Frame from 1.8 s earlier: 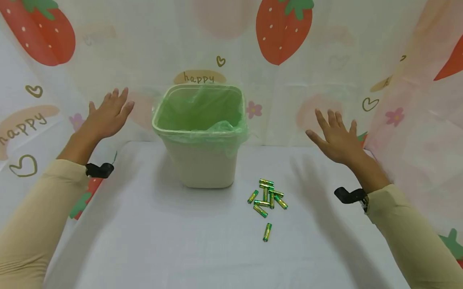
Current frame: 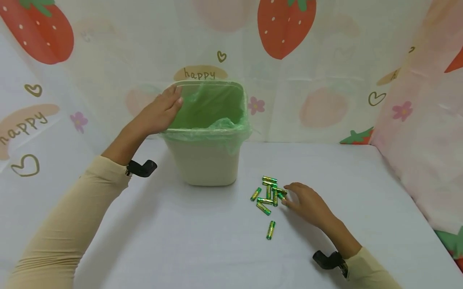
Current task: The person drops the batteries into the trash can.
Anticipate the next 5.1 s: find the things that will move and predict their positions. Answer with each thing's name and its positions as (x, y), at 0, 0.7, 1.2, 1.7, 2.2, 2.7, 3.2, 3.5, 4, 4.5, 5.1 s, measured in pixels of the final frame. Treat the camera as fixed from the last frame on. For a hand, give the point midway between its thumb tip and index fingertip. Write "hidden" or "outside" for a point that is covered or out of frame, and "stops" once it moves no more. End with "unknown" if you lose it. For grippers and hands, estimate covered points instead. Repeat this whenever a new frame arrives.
green and gold battery: (283, 197) (284, 199) (283, 200) (285, 194) (284, 182) (283, 162) (277, 137) (272, 122) (253, 105) (233, 100) (218, 108)
right hand: (277, 192) (277, 197) (278, 197) (280, 192) (279, 179) (279, 159) (274, 132) (271, 116) (253, 99) (233, 94) (216, 103)

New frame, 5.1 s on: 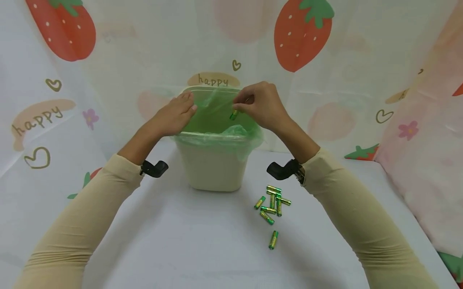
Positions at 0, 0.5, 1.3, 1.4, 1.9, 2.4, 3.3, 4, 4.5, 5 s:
right hand: (230, 109) (228, 109) (249, 120) (252, 122) (263, 138) (270, 158) (276, 184) (280, 194) (280, 198) (281, 199)

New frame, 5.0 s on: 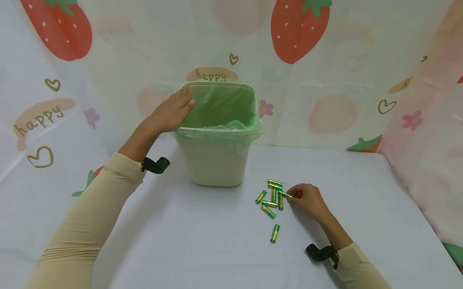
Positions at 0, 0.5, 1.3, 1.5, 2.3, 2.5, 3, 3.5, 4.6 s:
green and gold battery: (286, 194) (285, 198) (284, 196) (285, 197) (287, 183) (286, 177) (282, 161) (276, 150) (248, 120)
right hand: (281, 193) (284, 191) (280, 196) (281, 197) (283, 183) (282, 177) (278, 163) (275, 153) (250, 124)

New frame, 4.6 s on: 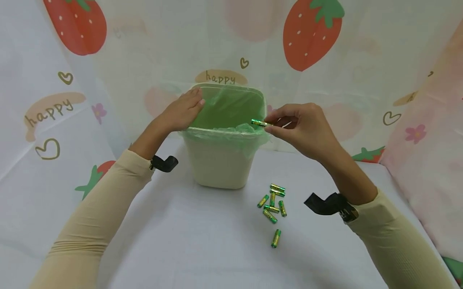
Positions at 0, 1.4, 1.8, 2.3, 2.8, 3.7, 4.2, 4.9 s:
green and gold battery: (259, 123) (231, 115) hidden hidden hidden hidden hidden hidden
right hand: (260, 127) (233, 120) (231, 120) (238, 119) (253, 120) (270, 143) (276, 159) (280, 175)

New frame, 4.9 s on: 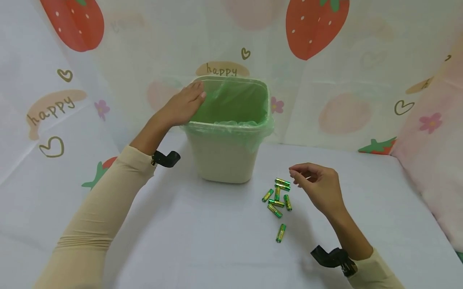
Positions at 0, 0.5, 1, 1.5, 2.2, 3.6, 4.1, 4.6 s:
green and gold battery: (287, 202) (287, 202) (287, 202) (287, 202) (288, 203) (288, 200) (288, 192) (288, 193)
right hand: (284, 170) (286, 182) (285, 191) (284, 196) (283, 201) (285, 199) (285, 192) (284, 192)

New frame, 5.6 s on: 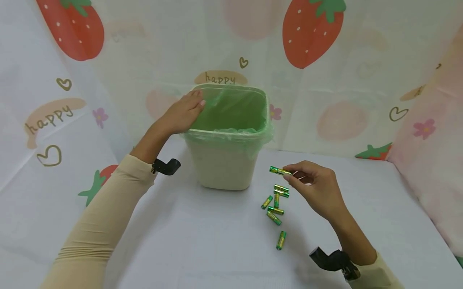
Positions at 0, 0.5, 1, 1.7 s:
green and gold battery: (279, 171) (275, 153) (264, 134) (243, 107)
right hand: (278, 172) (274, 154) (266, 136) (245, 111)

